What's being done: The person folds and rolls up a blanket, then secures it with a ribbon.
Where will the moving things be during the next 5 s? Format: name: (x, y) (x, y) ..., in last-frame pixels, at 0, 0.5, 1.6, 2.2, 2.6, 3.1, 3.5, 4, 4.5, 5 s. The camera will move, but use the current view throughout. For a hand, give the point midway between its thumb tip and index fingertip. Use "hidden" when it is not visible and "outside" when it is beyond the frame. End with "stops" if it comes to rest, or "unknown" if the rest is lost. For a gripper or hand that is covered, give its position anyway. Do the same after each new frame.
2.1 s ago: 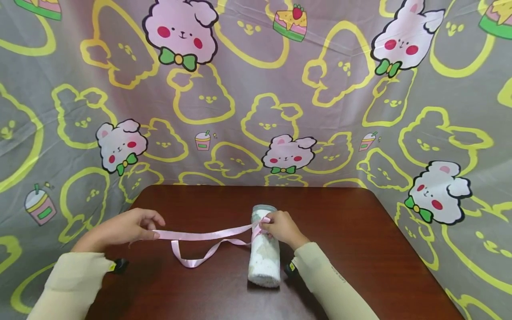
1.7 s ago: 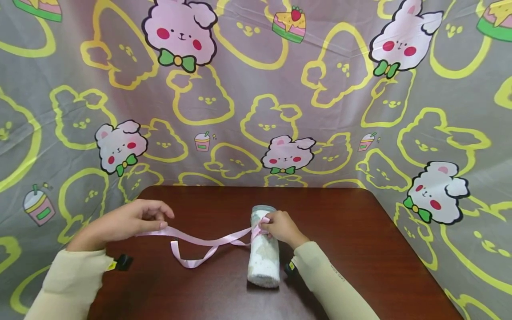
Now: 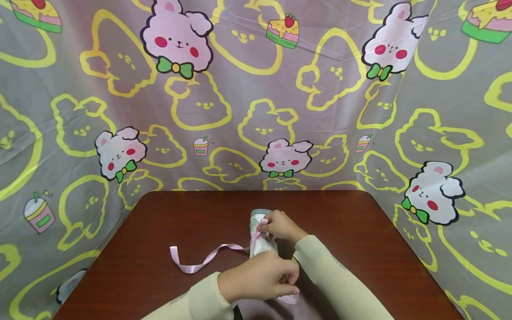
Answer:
left hand: (292, 289) (292, 285) (260, 231) stops
right hand: (260, 231) (260, 232) (260, 231) (261, 227) (263, 227) (261, 257) (273, 257) (281, 242) (284, 248) (271, 251)

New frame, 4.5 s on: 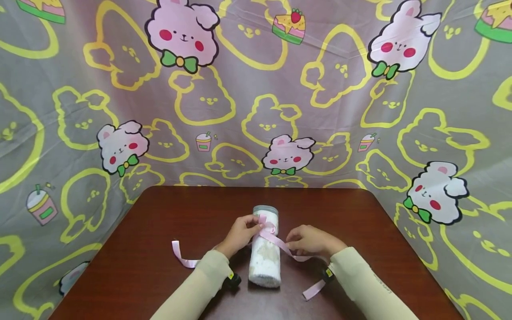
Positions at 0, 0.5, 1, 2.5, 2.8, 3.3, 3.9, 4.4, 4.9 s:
pink satin ribbon: (266, 234) (266, 233) (266, 233) (265, 223) stops
right hand: (286, 245) (273, 248) (275, 249) (267, 228) (267, 229) (268, 228) (265, 227) stops

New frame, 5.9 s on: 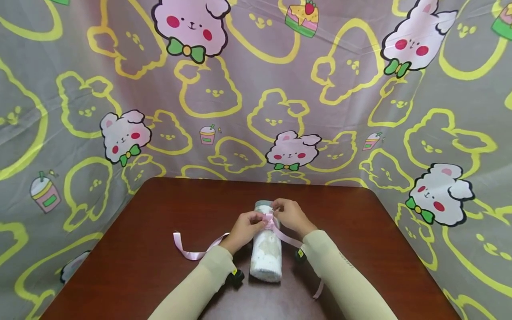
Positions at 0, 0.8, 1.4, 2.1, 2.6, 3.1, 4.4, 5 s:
left hand: (267, 222) (266, 222) (266, 220) (263, 218) (261, 217) (258, 217) (250, 223) (244, 236)
right hand: (273, 210) (270, 211) (270, 214) (275, 210) (282, 209) (287, 213) (295, 223) (292, 230)

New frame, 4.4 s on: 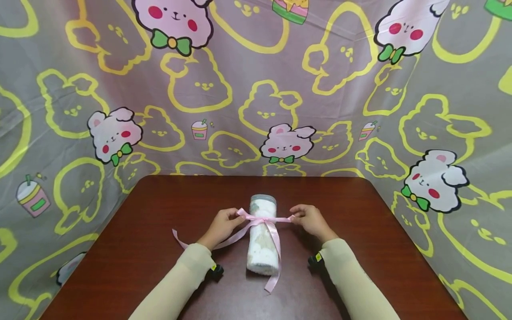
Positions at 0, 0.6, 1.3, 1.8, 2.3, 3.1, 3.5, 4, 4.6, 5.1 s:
left hand: (245, 219) (240, 231) (245, 217) (250, 208) (246, 207) (252, 208) (252, 210) (251, 211) (243, 232) (249, 247)
right hand: (290, 217) (288, 224) (290, 210) (280, 199) (285, 204) (276, 226) (276, 244) (289, 252) (297, 251) (282, 233)

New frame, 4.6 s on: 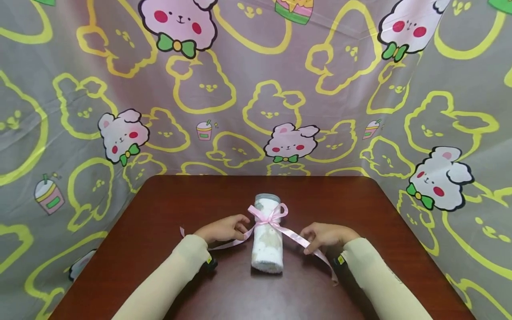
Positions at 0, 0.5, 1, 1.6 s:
left hand: (248, 230) (253, 246) (258, 248) unknown
right hand: (301, 250) (286, 232) (281, 230) unknown

